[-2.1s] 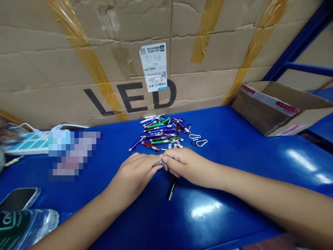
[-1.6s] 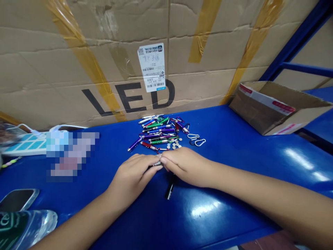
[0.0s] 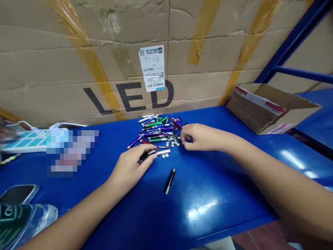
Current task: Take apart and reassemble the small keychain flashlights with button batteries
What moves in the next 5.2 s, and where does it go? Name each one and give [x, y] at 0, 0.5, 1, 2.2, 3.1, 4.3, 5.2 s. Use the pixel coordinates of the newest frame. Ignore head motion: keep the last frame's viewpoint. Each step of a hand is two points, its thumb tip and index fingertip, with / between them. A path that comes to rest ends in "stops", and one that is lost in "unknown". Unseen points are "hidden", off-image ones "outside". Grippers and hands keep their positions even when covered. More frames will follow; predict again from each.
black keychain flashlight: [148, 153] [154, 161] [150, 155] [154, 156] [156, 153] hidden hidden
flashlight end cap with carabiner: [187, 139] [166, 159] hidden hidden hidden hidden hidden
left hand: [155, 154]/[156, 147] [164, 159]/[163, 162] [159, 155]/[158, 158] [165, 163]/[157, 158] [164, 159]/[167, 143] [141, 139]/[142, 137] [149, 133]/[149, 131]
right hand: [187, 144]/[185, 146] [164, 152]/[165, 156] [162, 158]/[167, 148] [165, 151]/[167, 151] [164, 154]/[166, 150] [170, 128]/[165, 127] [159, 134]/[155, 126]

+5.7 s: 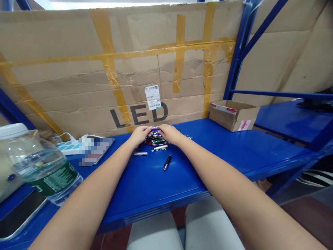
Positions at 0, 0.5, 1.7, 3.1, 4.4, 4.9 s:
left hand: [153, 126]/[153, 132] [156, 128]/[155, 135] [157, 129]/[157, 131] [152, 138]/[155, 138] [154, 135]/[156, 136] [151, 162]/[153, 163]
right hand: [158, 131]/[156, 130] [160, 134]/[162, 133] [160, 133]/[165, 133] [167, 135]/[164, 136] [165, 128]/[165, 129] [158, 153]/[156, 156]

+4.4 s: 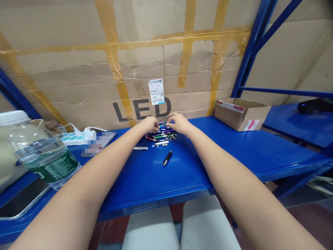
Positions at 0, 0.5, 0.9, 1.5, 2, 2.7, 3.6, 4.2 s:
silver flashlight barrel: [162, 143] [162, 143] [162, 143] [162, 143] [162, 143] [162, 143] [162, 141] [139, 146]
left hand: [156, 130]/[158, 131] [151, 157]/[153, 158] [152, 142]/[152, 142] [145, 137]/[148, 137] [145, 125]/[144, 125] [144, 137]/[142, 137] [161, 143]/[160, 144] [138, 143]/[138, 144]
right hand: [167, 123]/[167, 125] [158, 148]/[157, 151] [163, 136]/[160, 137] [166, 137]/[164, 136] [164, 132]/[162, 132] [171, 128]/[169, 128] [173, 131]/[170, 131] [174, 129]/[172, 130]

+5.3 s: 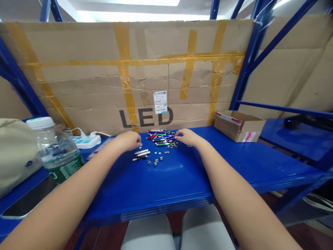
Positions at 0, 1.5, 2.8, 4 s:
left hand: [141, 143]/[139, 145] [152, 128]/[155, 128] [164, 136]/[164, 134] [166, 134]/[165, 136]
right hand: [176, 137]/[175, 138] [159, 138]/[158, 130] [178, 133]/[177, 133] [183, 135]/[185, 136]

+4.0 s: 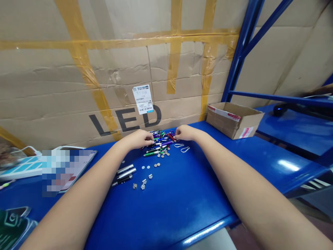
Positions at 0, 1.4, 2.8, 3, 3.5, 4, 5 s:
bunch of colored keychain flashlights: [172, 137] [170, 121] [170, 125] [163, 128] [162, 127] [157, 126] [167, 120]
left hand: [153, 142]/[153, 144] [154, 127]/[155, 128] [151, 138]/[151, 137] [149, 139]/[149, 137] [147, 135]/[146, 136] [152, 124]/[156, 125] [148, 129]/[149, 128]
right hand: [174, 139]/[177, 140] [169, 117]/[166, 121] [166, 126]/[166, 123] [161, 130]/[161, 129] [162, 129]/[161, 127] [159, 128]/[157, 123] [165, 122]/[164, 122]

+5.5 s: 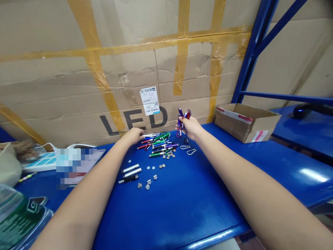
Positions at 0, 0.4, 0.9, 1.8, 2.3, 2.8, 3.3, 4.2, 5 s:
bunch of colored keychain flashlights: [183, 121] [183, 122] [181, 123] [179, 127] [181, 124] [178, 132] [175, 133] [173, 134] [180, 131]
silver keychain flashlight: [149, 135] [139, 136] hidden hidden hidden hidden hidden hidden hidden
left hand: [144, 136]/[144, 137] [136, 136]/[135, 137] [149, 140]/[148, 140] [139, 145]/[141, 144] [156, 151]/[157, 149] [157, 152]/[158, 150] [156, 152]/[156, 150] [164, 132]/[165, 126] [152, 151]/[153, 148]
right hand: [179, 118]/[179, 118] [178, 118]/[180, 120] [176, 121]/[178, 121] [173, 124]/[174, 125] [176, 121]/[178, 121] [174, 129]/[174, 130] [171, 131]/[171, 133] [167, 132]/[168, 132] [174, 129]/[175, 131]

